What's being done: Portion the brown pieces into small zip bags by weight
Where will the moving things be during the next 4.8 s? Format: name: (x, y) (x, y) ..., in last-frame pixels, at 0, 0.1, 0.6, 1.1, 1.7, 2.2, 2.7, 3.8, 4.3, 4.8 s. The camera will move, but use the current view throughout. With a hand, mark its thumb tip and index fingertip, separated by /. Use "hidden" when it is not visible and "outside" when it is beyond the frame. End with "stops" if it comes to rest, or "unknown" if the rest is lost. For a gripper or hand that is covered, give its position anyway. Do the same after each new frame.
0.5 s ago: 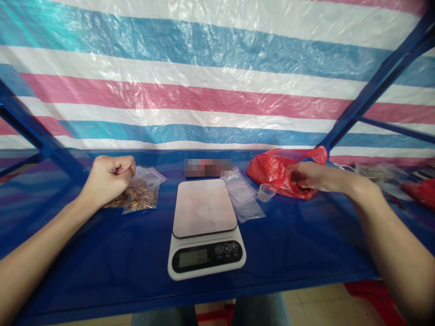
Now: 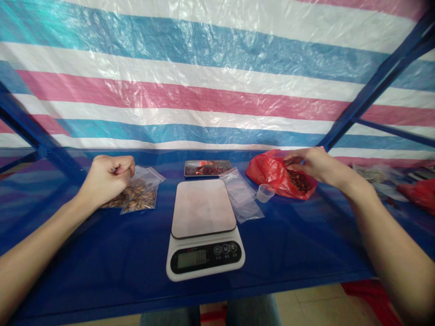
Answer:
pinch of brown pieces: hidden hidden (281, 165) (292, 159) (268, 184) (266, 190) (264, 195) (264, 195) (264, 195) (264, 200)
right hand: (287, 165)/(282, 165) (286, 164)/(281, 162) (274, 170)/(273, 167) (289, 165)/(285, 159) (267, 193)/(262, 188) (266, 191)/(263, 189) (286, 195)/(286, 195) (295, 169)/(288, 171) (280, 174)/(273, 185) (259, 192)/(253, 190)

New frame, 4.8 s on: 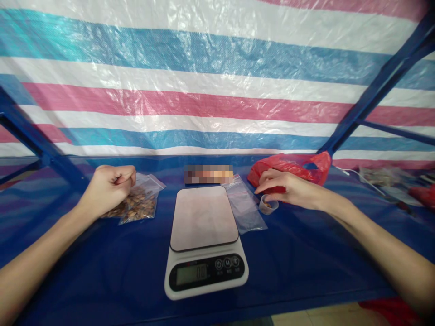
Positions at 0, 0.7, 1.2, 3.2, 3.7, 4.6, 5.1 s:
right hand: (262, 200)/(255, 197) (260, 200)/(252, 197) (258, 198)/(257, 199) (272, 223)/(258, 202) (291, 175)/(293, 176) (288, 174)/(277, 169) (288, 178)/(276, 167)

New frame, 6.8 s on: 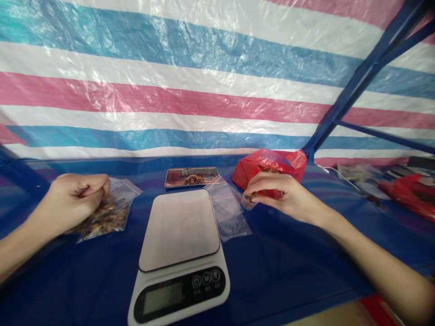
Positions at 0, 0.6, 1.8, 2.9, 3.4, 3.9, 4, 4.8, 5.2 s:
pinch of brown pieces: hidden hidden hidden hidden hidden (275, 173) (274, 174) (253, 187) (251, 199)
right hand: (252, 200)/(245, 198) (257, 186)/(251, 188) (256, 190)/(255, 193) (251, 191)/(254, 195) unknown

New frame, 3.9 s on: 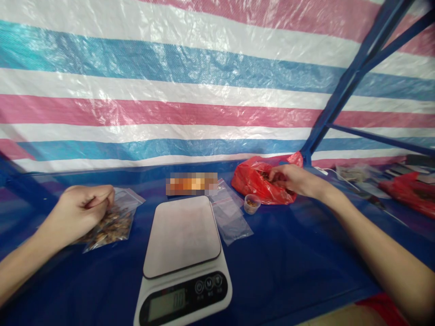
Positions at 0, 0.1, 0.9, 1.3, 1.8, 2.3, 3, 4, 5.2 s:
pinch of brown pieces: (274, 177) (273, 178) (251, 192) (250, 204) hidden hidden hidden hidden hidden
right hand: (269, 181)/(269, 181) (269, 180)/(269, 180) (252, 191)/(251, 188) (251, 197)/(249, 193) (249, 208)/(248, 204) (249, 205)/(247, 202) (240, 208)/(235, 206) (234, 218)/(234, 216) (244, 196)/(249, 201)

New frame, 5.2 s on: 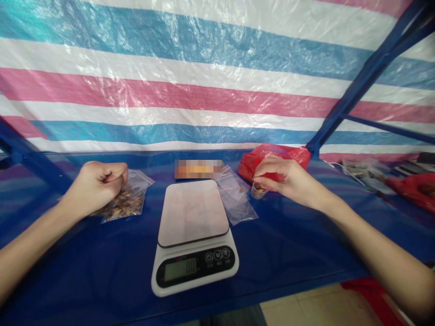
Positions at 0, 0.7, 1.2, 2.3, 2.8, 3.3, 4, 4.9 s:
small clear plastic cup: (258, 190) (258, 190) (258, 190) (258, 190) (258, 188) (246, 189) stops
pinch of brown pieces: hidden hidden hidden hidden hidden hidden (278, 166) (246, 184)
right hand: (252, 181)/(256, 186) (250, 175)/(253, 186) (241, 192)/(240, 192) (267, 210)/(250, 191) (262, 199)/(252, 183) (268, 168)/(265, 168) (276, 171)/(268, 173) (246, 184)/(244, 184)

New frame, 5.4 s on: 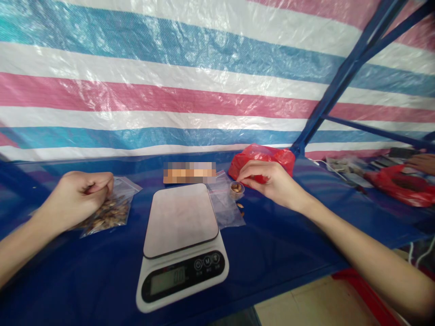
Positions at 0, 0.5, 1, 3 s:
right hand: (241, 179)/(239, 184) (238, 210)/(237, 211) (243, 190)/(238, 187) (262, 170)/(261, 173)

